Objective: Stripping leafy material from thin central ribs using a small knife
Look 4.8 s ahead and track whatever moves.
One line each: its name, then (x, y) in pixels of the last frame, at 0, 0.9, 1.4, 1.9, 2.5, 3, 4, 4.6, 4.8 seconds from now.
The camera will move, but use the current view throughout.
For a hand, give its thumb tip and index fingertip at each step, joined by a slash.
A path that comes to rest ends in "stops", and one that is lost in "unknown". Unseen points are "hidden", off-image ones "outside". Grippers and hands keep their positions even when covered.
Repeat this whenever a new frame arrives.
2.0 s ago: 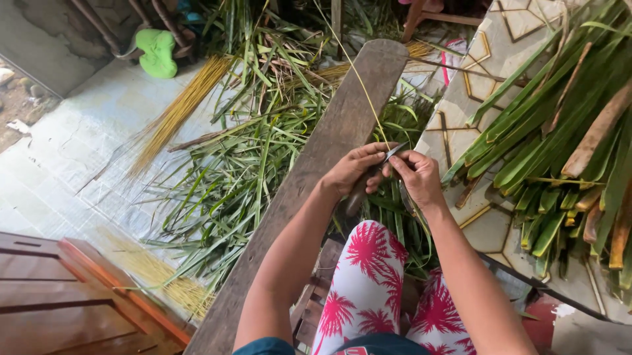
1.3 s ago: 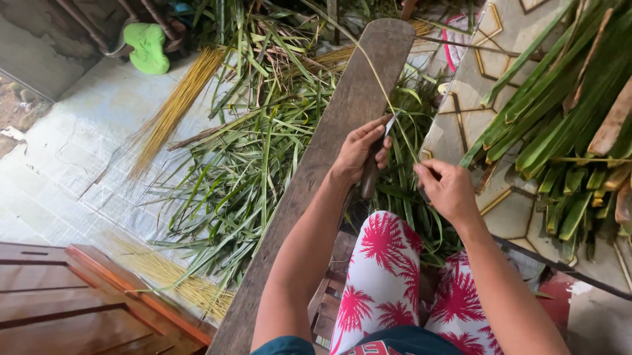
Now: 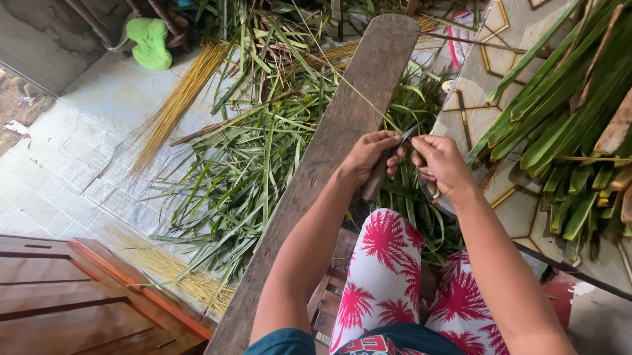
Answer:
small knife with wooden handle: (387, 159) (377, 158) (362, 155) (352, 149) (381, 167) (378, 162) (355, 152) (374, 158) (367, 156)
thin yellow-green palm leaf rib: (355, 91) (352, 86) (346, 88) (346, 95) (370, 86) (369, 86) (356, 86) stops
left hand: (401, 138)/(403, 136) (395, 140)/(396, 138) (380, 132)/(382, 131) (356, 119)/(358, 117) (399, 147)/(405, 139) (395, 141)/(399, 137) (366, 125)/(371, 117) (391, 139)/(396, 134) (382, 133)/(387, 128)
right hand: (411, 138)/(405, 147) (406, 145)/(400, 145) (403, 149)/(400, 149) (404, 155)/(401, 154) (415, 147)/(407, 161) (413, 149)/(404, 161) (414, 154)/(405, 156) stops

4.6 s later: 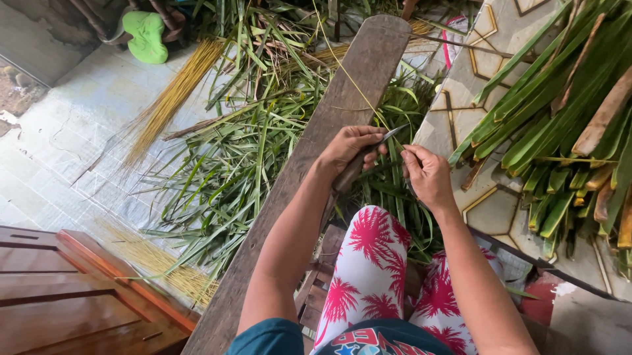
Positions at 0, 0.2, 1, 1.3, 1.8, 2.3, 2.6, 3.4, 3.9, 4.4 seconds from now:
small knife with wooden handle: (365, 155) (359, 153) (369, 162) (364, 156) (334, 140) (369, 161) (359, 154) (349, 142) (367, 166) (382, 161)
thin yellow-green palm leaf rib: (354, 84) (350, 86) (347, 85) (344, 86) (333, 92) (348, 85) (342, 80) (400, 76) (471, 153) (467, 187)
left hand: (382, 137)/(388, 131) (373, 131)/(378, 126) (388, 144)/(394, 137) (380, 136)/(386, 132) (336, 109)/(338, 101) (385, 141)/(392, 134) (378, 133)/(383, 127) (350, 112)/(360, 114) (387, 142)/(398, 153) (396, 141)/(401, 148)
right hand: (405, 152)/(398, 151) (404, 153)/(397, 153) (404, 153)/(403, 146) (401, 154)/(400, 147) (401, 155)/(399, 151) (407, 150)/(404, 147) (407, 152)/(403, 149) (423, 148)/(416, 146) (426, 145)/(431, 141) (407, 153)/(414, 148)

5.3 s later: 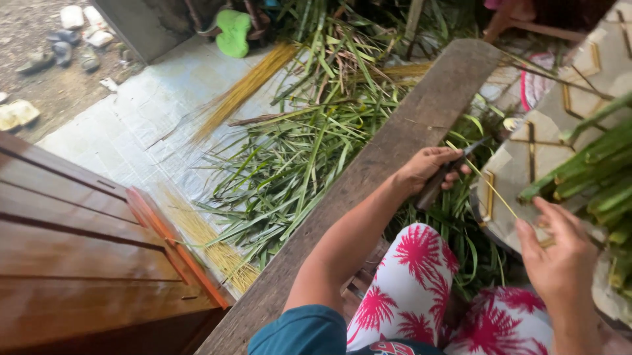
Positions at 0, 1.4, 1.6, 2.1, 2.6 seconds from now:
small knife with wooden handle: (447, 172) (437, 176) (435, 177) (427, 152) (404, 137)
thin yellow-green palm leaf rib: (494, 191) (489, 212) (487, 203) (483, 181) (482, 176)
left hand: (463, 152)/(460, 160) (460, 163)/(466, 157) (460, 164)/(463, 156) (451, 136)/(450, 127) (417, 108)/(421, 108)
right hand: (519, 222)/(536, 200) (475, 176)/(470, 172) (477, 179)/(470, 173) (481, 180)/(473, 177) (483, 177)/(470, 178)

